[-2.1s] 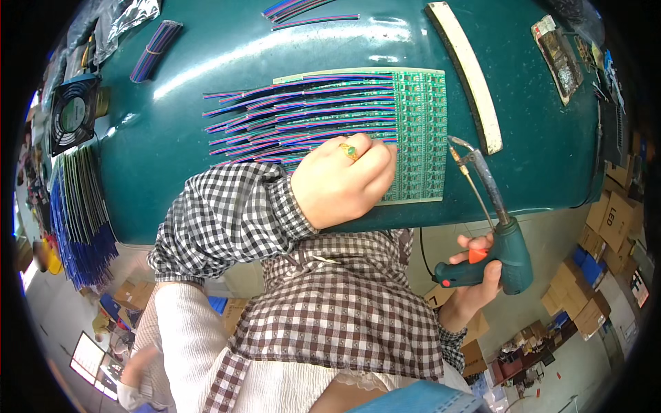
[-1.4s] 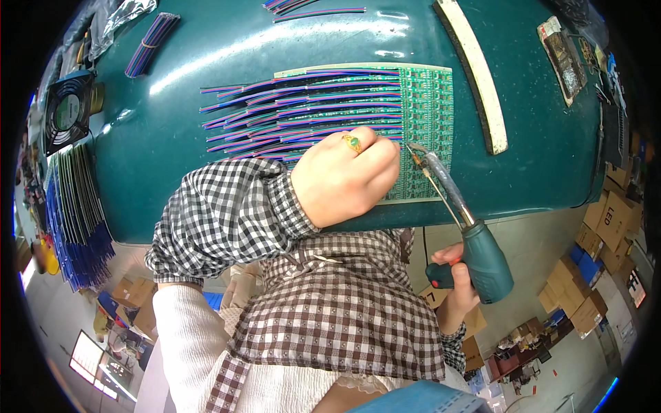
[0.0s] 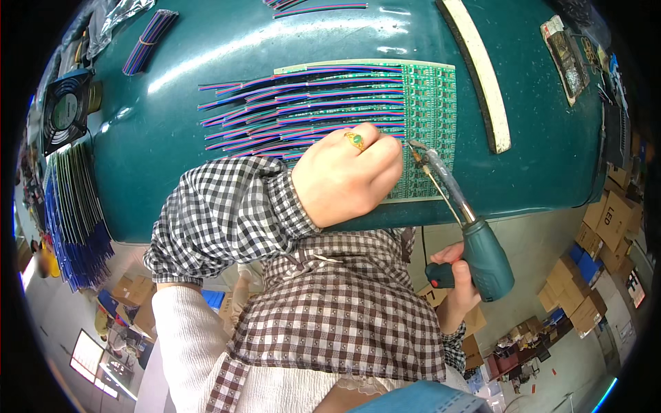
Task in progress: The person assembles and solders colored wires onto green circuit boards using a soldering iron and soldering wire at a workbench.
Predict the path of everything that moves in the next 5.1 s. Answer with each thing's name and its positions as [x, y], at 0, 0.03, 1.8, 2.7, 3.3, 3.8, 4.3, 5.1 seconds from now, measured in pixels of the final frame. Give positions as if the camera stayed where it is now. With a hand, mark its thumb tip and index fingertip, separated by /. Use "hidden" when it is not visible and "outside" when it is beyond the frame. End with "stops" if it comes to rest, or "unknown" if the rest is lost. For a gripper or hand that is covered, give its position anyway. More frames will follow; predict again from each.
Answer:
teal soldering gun: [477, 237] [479, 239] [482, 242] [478, 241] [482, 243] [478, 242] [476, 242] [507, 230]
right hand: [458, 262]/[453, 251] [459, 262]/[454, 251] [463, 268]/[456, 254] [460, 265]/[453, 255] [465, 269]/[459, 248] [460, 270]/[456, 248] [459, 266]/[454, 254] [500, 258]/[490, 222]

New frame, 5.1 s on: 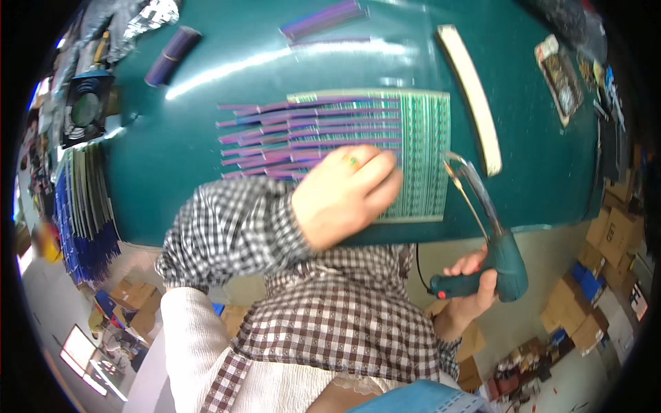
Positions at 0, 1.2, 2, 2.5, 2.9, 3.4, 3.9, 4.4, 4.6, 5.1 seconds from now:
teal soldering gun: [499, 250] [501, 257] [468, 262] [465, 259] [471, 262] [468, 261] stops
multicolored ribbon wire: [328, 41] [395, 171] stops
right hand: [491, 276]/[483, 244] [496, 285]/[486, 249] [450, 284]/[446, 271] stops

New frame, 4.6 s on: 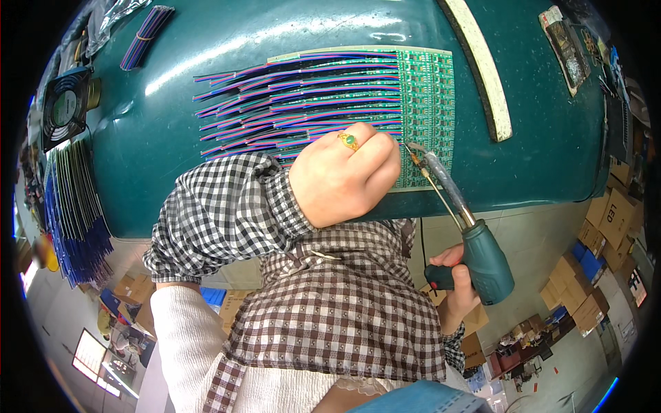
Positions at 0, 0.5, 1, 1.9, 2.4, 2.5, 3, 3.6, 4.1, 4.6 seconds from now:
teal soldering gun: [477, 241] [475, 241] [479, 242] [476, 241] [481, 243] [485, 242] [528, 213] [528, 208] [525, 213] [522, 224]
multicolored ribbon wire: hidden hidden hidden hidden hidden hidden outside outside [343, 16] [341, 3]
left hand: [371, 171]/[390, 147] [370, 171]/[391, 148] [369, 170]/[390, 147] [370, 169]/[391, 149] [371, 173]/[389, 151] [371, 171]/[391, 150] [321, 25]/[344, 6] [333, 17]/[332, 6] [331, 18]/[324, 10] [329, 6]/[325, 1]
right hand: [459, 265]/[451, 254] [456, 265]/[450, 253] [460, 269]/[461, 236] [457, 266]/[451, 255] [461, 271]/[464, 237] [466, 269]/[467, 235] [530, 237]/[514, 207] [529, 229]/[512, 200] [524, 233]/[509, 203] [521, 244]/[506, 213]

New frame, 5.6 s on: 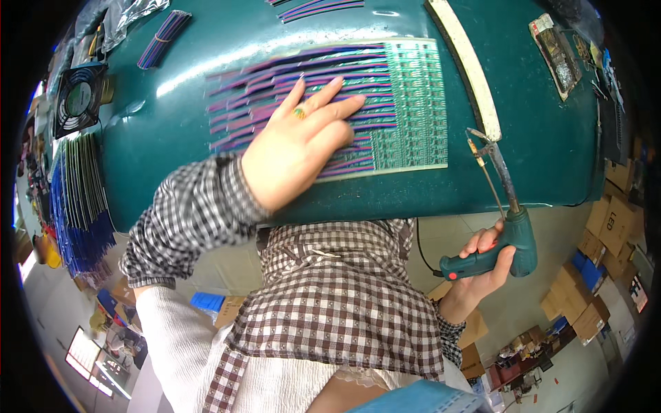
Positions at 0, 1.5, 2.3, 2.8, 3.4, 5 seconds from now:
left hand: [332, 144]/[343, 134] [376, 158]/[397, 136] stops

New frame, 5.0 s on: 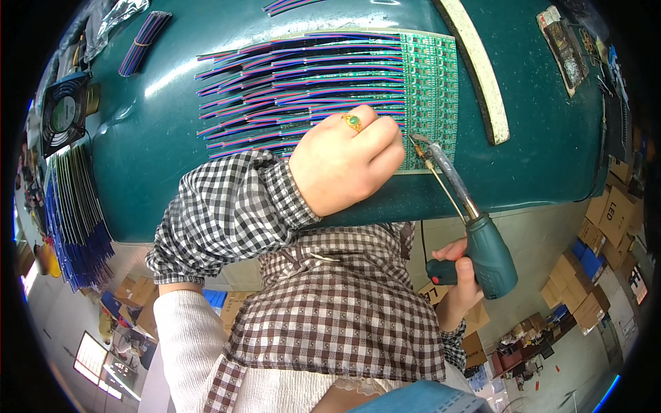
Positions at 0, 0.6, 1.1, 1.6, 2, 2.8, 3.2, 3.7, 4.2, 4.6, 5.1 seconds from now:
teal soldering gun: [480, 233] [482, 235] [483, 235] [482, 236] [478, 235] [482, 236] [480, 237] [477, 236] [490, 234] [520, 219] [515, 218]
multicolored ribbon wire: [311, 1] [311, 1] [311, 1] [311, 1] [311, 1] [311, 1] [311, 1] [311, 1] [311, 1] [311, 1] [339, 8]
left hand: [377, 159]/[395, 135] [371, 157]/[393, 134] [370, 157]/[392, 136] [373, 155]/[395, 138] [375, 153]/[394, 139] [373, 156]/[395, 137] [373, 156]/[393, 137] [372, 156]/[393, 137] [371, 154]/[392, 136] [296, 53]/[326, 33] [331, 13]/[323, 5]
right hand: [461, 260]/[455, 246] [459, 262]/[456, 250] [459, 262]/[457, 249] [461, 262]/[456, 250] [458, 260]/[456, 240] [460, 263]/[458, 248] [460, 262]/[459, 237] [458, 259]/[454, 248] [470, 261]/[465, 244] [515, 240]/[501, 208] [513, 239]/[501, 209]

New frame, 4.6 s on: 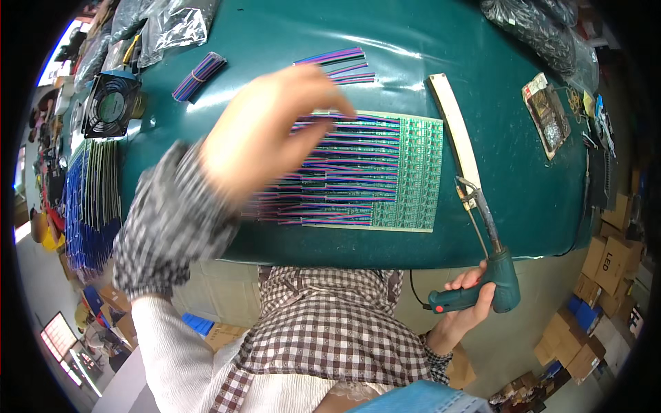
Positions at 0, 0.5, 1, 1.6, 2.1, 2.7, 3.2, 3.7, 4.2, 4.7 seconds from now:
teal soldering gun: [497, 268] [493, 268] [495, 278] [485, 288] [467, 289] [457, 286] [454, 285] [458, 287] stops
multicolored ribbon wire: [349, 83] [352, 84] [367, 132] [386, 202] stops
left hand: [315, 127]/[338, 114] [345, 87]/[340, 79] [337, 112]/[349, 104] [363, 227]/[383, 206] stops
right hand: [490, 287]/[480, 260] [490, 287]/[480, 262] [490, 300]/[480, 271] [477, 311]/[470, 280] [449, 312]/[453, 283] [438, 307]/[434, 298] [435, 305]/[433, 297] [440, 305]/[435, 295] stops

